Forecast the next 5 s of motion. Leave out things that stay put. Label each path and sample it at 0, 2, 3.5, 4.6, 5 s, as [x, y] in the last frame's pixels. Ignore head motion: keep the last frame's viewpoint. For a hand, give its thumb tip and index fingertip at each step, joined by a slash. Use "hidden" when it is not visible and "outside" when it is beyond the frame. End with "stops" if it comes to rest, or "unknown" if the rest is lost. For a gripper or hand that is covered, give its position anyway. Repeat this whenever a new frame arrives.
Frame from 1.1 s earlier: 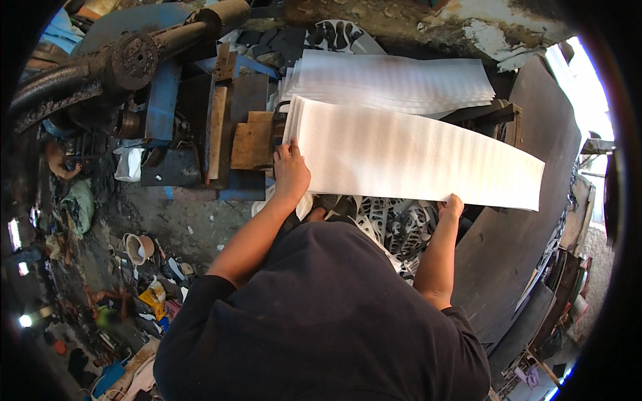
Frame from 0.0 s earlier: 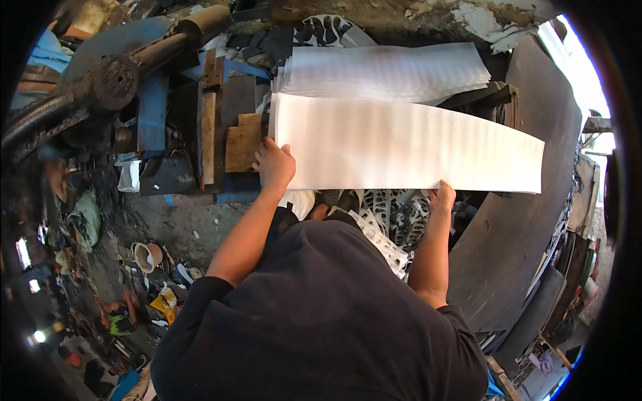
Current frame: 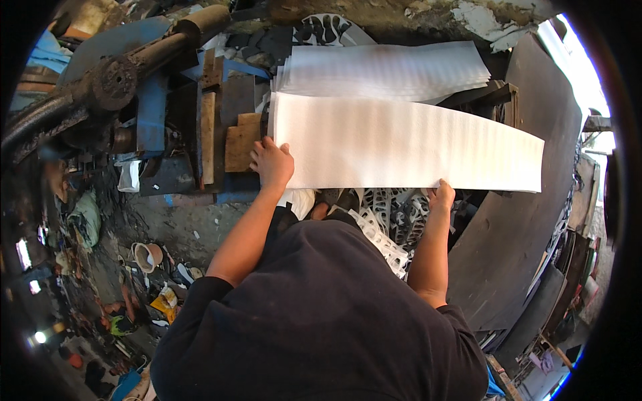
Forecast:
stack of long white foam sheets: [401, 144] [314, 323] [249, 152] [269, 139] [256, 139]
blue sole-shaped metal cutting die: [274, 133] [274, 133] hidden [297, 213] [270, 202]
left hand: [287, 148]/[271, 143] [208, 285]/[208, 244] [160, 150]/[164, 135] [134, 139]/[132, 140] [145, 157]/[151, 159]

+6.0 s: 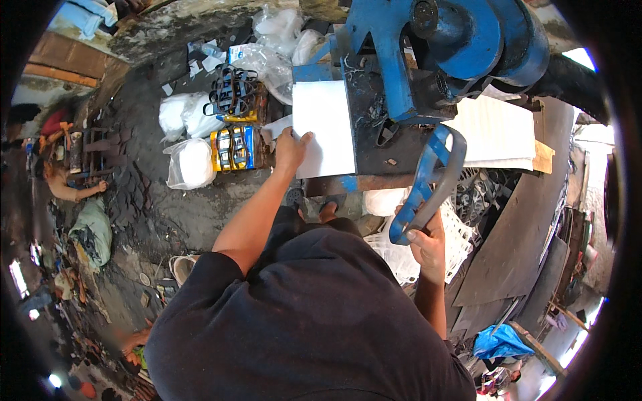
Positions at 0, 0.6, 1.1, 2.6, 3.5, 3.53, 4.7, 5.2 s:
stack of long white foam sheets: [471, 128] [462, 138] [462, 135] [454, 132] [460, 130] [453, 130] [455, 144] [459, 143]
blue sole-shaped metal cutting die: [428, 184] [363, 201] [355, 193] [349, 138] [349, 138] [349, 138] [357, 171] [359, 187]
left hand: [310, 134]/[293, 130] [324, 186]/[303, 140] [316, 181]/[295, 143] [290, 137]/[295, 133] [317, 139]/[321, 139] [319, 140]/[322, 140] [324, 145]/[308, 131] [323, 91]/[323, 84]
right hand: [410, 232]/[418, 194] [363, 245]/[372, 214] [355, 235]/[368, 206] [463, 154]/[457, 163] [444, 166]/[445, 168] [424, 170]/[426, 168] [347, 202]/[362, 183] [348, 217]/[361, 200]

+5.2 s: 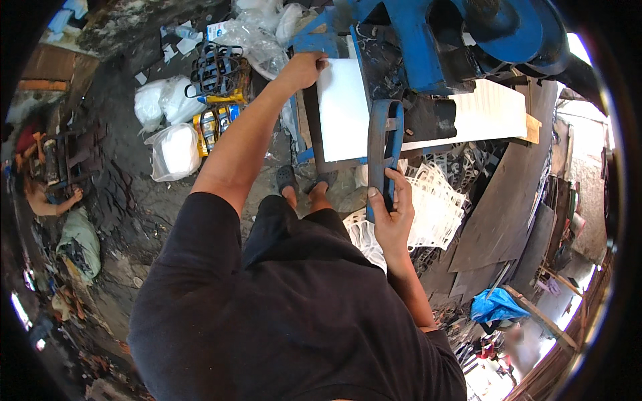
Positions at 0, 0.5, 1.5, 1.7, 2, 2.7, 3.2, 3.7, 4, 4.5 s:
blue sole-shaped metal cutting die: [384, 158] [388, 164] [376, 142] [378, 144] [376, 139] [343, 104] [340, 111] hidden hidden hidden
left hand: [327, 61]/[325, 55] [325, 104]/[321, 106] [338, 126]/[324, 108] [338, 123]/[320, 104] [334, 117]/[323, 116] [326, 117]/[329, 120] [324, 116]/[328, 117] [348, 107]/[348, 106] [346, 62]/[344, 55] [348, 62]/[347, 55]
right hand: [375, 191]/[386, 172] [379, 195]/[390, 178] [369, 169]/[379, 153] [371, 170]/[380, 155] [370, 166]/[380, 149] [334, 133]/[343, 117] [378, 161]/[382, 162] [406, 142]/[402, 140] [379, 147]/[375, 141] [379, 147]/[378, 135]

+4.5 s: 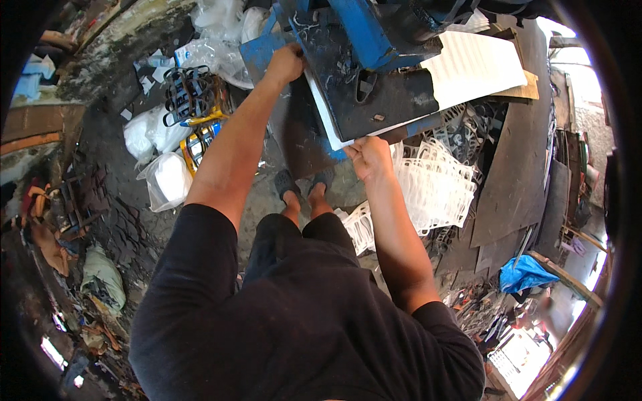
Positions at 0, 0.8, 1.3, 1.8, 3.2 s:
stack of long white foam sheets: [447, 74] [447, 75] [445, 73] [448, 71] [519, 99]
left hand: [304, 56]/[303, 49] [304, 59]/[305, 51] [306, 53]/[306, 49] [299, 78]/[308, 83] [582, 187]/[584, 178]
right hand: [357, 138]/[354, 125] [352, 149]/[372, 137] [342, 144]/[355, 139] [375, 131]/[369, 133] unknown

